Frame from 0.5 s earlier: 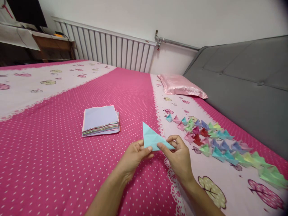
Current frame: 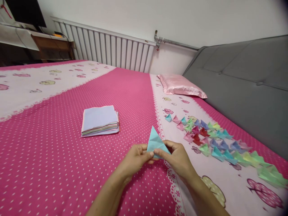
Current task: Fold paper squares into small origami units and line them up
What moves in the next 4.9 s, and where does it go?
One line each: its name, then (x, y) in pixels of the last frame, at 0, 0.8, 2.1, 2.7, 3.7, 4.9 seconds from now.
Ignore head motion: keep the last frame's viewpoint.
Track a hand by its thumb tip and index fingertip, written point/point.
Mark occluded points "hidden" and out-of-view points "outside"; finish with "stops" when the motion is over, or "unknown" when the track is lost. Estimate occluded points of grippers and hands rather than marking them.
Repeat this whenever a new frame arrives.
light blue folded origami paper: (156, 143) (160, 145) (153, 147) (158, 155) (162, 151) (156, 148)
left hand: (159, 152)/(162, 152) (154, 143)/(153, 151) (149, 143)/(152, 146) (154, 146)/(153, 152) (156, 143)/(154, 146) (152, 146)/(153, 137)
right hand: (156, 149)/(155, 147) (162, 142)/(166, 152) (161, 144)/(155, 139) (166, 140)/(161, 140) (157, 147)/(157, 140) (162, 147)/(157, 141)

